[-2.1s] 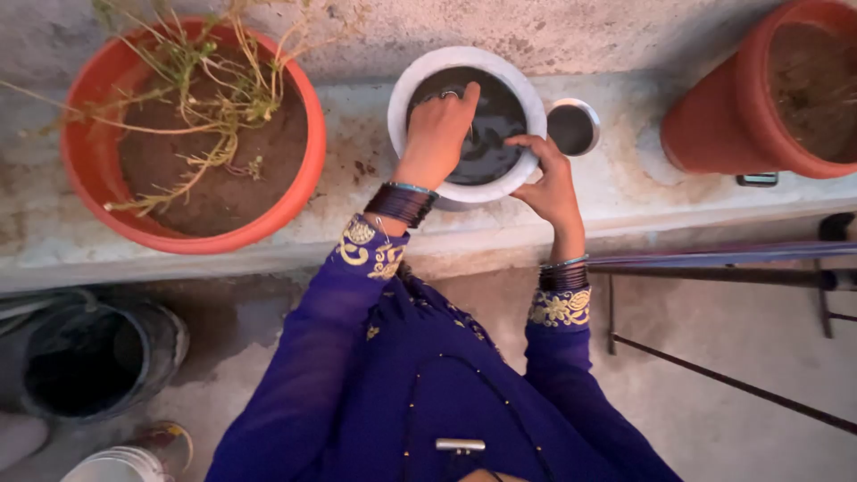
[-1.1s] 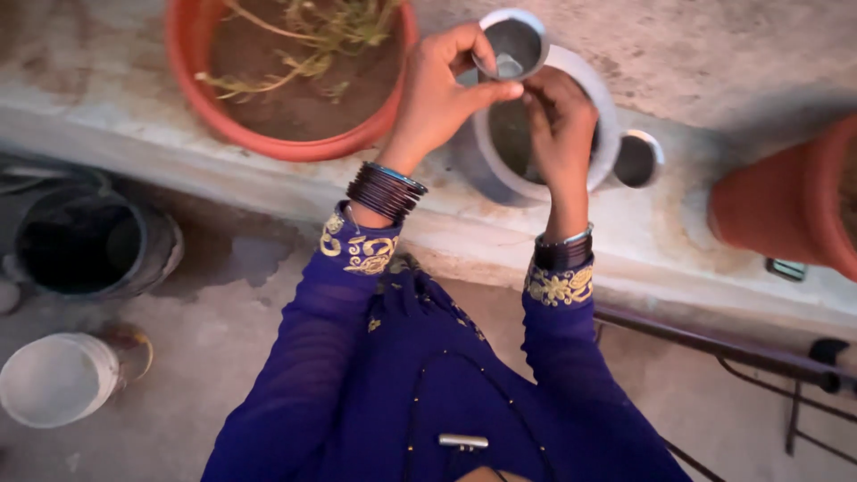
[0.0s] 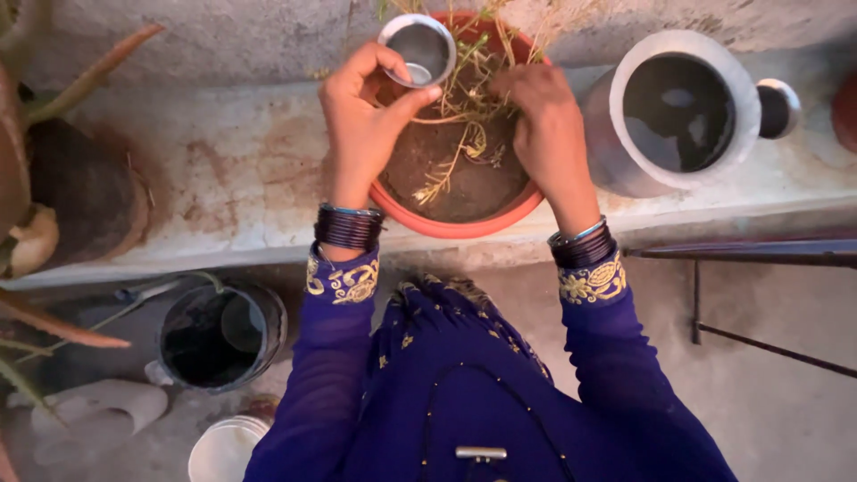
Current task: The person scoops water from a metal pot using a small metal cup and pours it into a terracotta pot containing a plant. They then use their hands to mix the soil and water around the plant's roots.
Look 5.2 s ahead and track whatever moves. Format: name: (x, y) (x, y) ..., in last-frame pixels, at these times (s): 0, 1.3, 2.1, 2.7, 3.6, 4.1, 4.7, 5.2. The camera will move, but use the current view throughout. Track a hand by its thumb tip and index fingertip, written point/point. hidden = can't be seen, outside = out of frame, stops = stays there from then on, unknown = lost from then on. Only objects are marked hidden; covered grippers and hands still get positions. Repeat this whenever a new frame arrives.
small steel cup: (416, 52) (417, 62) (416, 65) (426, 71) (457, 79) (457, 83) (448, 70) (451, 73)
left hand: (434, 89)/(405, 76) (431, 92)/(400, 84) (430, 94)/(399, 87) (435, 103)/(406, 92) (459, 116)/(431, 98) (460, 116)/(429, 90) (457, 102)/(423, 83) (458, 107)/(426, 89)
right hand: (531, 111)/(495, 85) (478, 57)/(478, 47) (480, 49)/(482, 47) (561, 59)/(561, 51) (563, 111)/(562, 88) (481, 115)/(487, 114) (506, 118)/(490, 115) (500, 166)/(478, 153)

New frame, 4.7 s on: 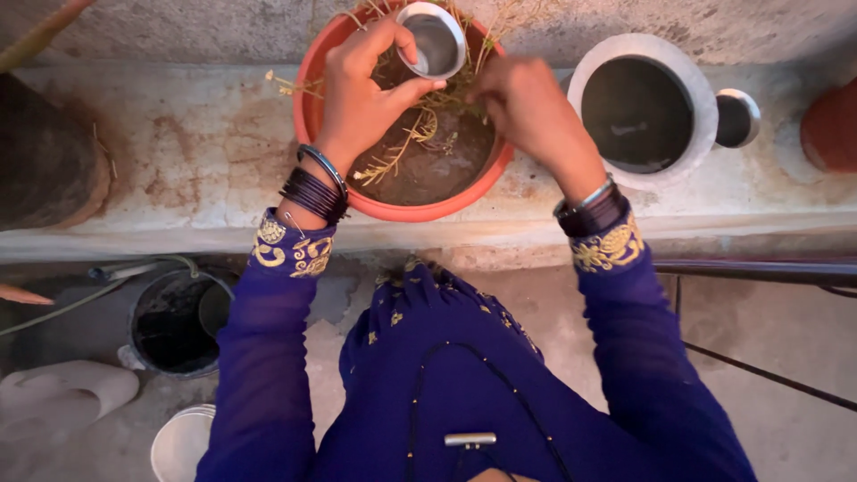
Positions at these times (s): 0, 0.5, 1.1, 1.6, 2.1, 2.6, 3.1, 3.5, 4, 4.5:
small steel cup: (430, 43) (433, 46) (430, 42) (418, 31) (384, 3) outside outside (412, 15) (508, 93) (498, 112)
left hand: (439, 77)/(404, 55) (441, 82)/(408, 62) (439, 76)/(403, 56) (427, 66)/(406, 16) (402, 29)/outside (383, 21)/outside (375, 18)/outside (427, 44)/(381, 4) (381, 142)/(383, 142) (393, 139)/(391, 122)
right hand: (490, 98)/(474, 94) (484, 146)/(462, 134) (482, 124)/(464, 106) (458, 67)/(453, 56) (449, 35)/(427, 30) (403, 9)/(426, 45) (407, 16)/(391, 16) (410, 67)/outside (486, 144)/(508, 37) (477, 149)/(499, 66)

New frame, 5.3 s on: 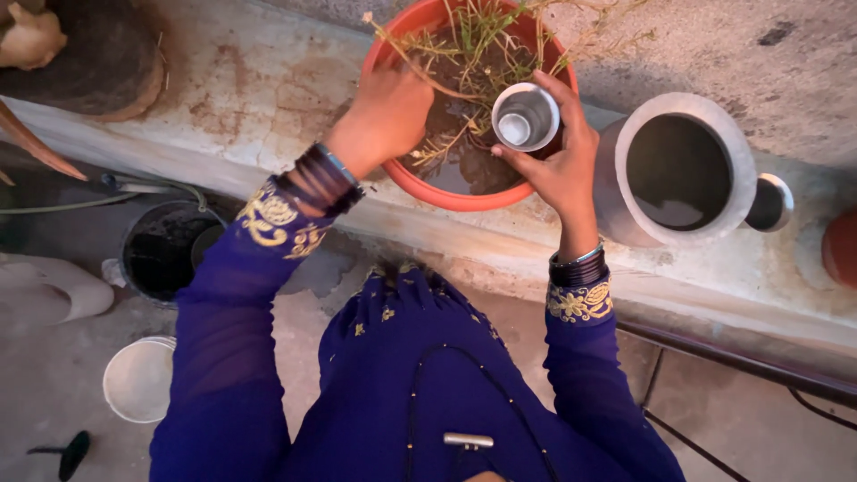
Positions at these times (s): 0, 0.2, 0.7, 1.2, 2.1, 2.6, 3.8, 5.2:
small steel cup: (525, 118) (524, 117) (525, 117) (526, 115) (528, 111) (542, 109) (519, 185) (572, 172)
left hand: (410, 112)/(415, 97) (411, 120)/(410, 119) (413, 122)/(416, 116) (437, 106)/(446, 55) (408, 122)/(410, 124) (435, 152)/(437, 134) (504, 155)/(534, 112) (478, 137)/(484, 120)
right hand: (492, 145)/(538, 77) (491, 145)/(535, 76) (493, 143)/(536, 77) (493, 139)/(535, 77) (495, 136)/(538, 75) (501, 140)/(566, 66) (496, 196)/(517, 177) (541, 183)/(583, 185)

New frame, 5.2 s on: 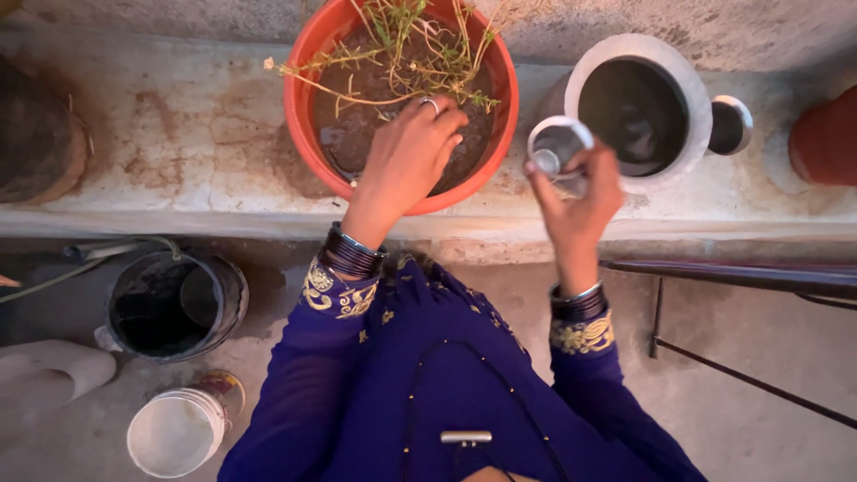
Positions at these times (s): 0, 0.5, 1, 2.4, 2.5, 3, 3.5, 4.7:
small steel cup: (560, 150) (558, 86) (546, 73) (543, 76) (543, 75) (543, 75) (543, 73) outside
left hand: (460, 137)/(463, 119) (451, 129)/(468, 84) (451, 134)/(466, 77) (454, 137)/(457, 65) (454, 138)/(457, 66) (454, 138)/(457, 66) (453, 138)/(458, 66) (460, 131)/(430, 54)
right hand: (531, 167)/(573, 161) (537, 110)/(601, 43) (533, 102)/(582, 26) (532, 101)/(560, 32) (531, 100)/(559, 31) (530, 100)/(558, 31) (527, 98)/(556, 35) (540, 30)/outside

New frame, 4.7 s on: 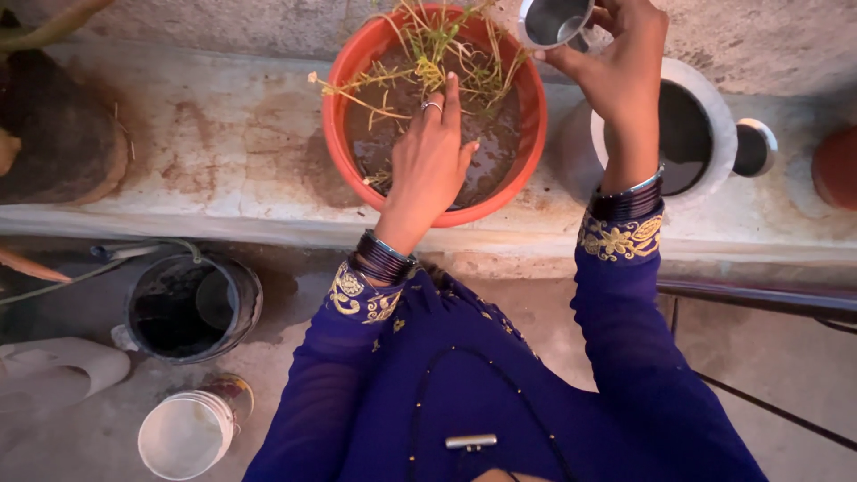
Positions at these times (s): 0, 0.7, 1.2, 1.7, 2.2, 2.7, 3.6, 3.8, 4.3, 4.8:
small steel cup: (557, 20) (543, 7) (542, 3) (542, 2) (545, 6) (543, 9) (542, 5) (540, 5) (533, 4) (556, 4)
right hand: (551, 52)/outside (538, 33)/outside (537, 33)/outside (531, 27)/outside (534, 25)/outside (534, 32)/outside (532, 32)/outside (530, 34)/outside (521, 37)/outside (546, 12)/outside

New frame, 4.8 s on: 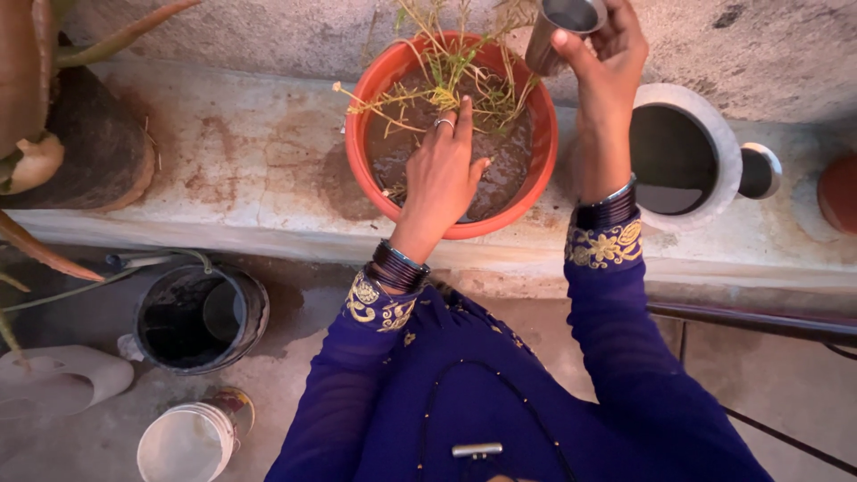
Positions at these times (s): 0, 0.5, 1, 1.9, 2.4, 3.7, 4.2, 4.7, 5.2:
small steel cup: (565, 29) (571, 52) (551, 36) (540, 33) (544, 34) (538, 41) stops
right hand: (556, 36)/outside (584, 58)/(583, 6) (544, 42)/(562, 1) (524, 48)/(551, 2) (530, 48)/(556, 6) (522, 50)/(549, 10) stops

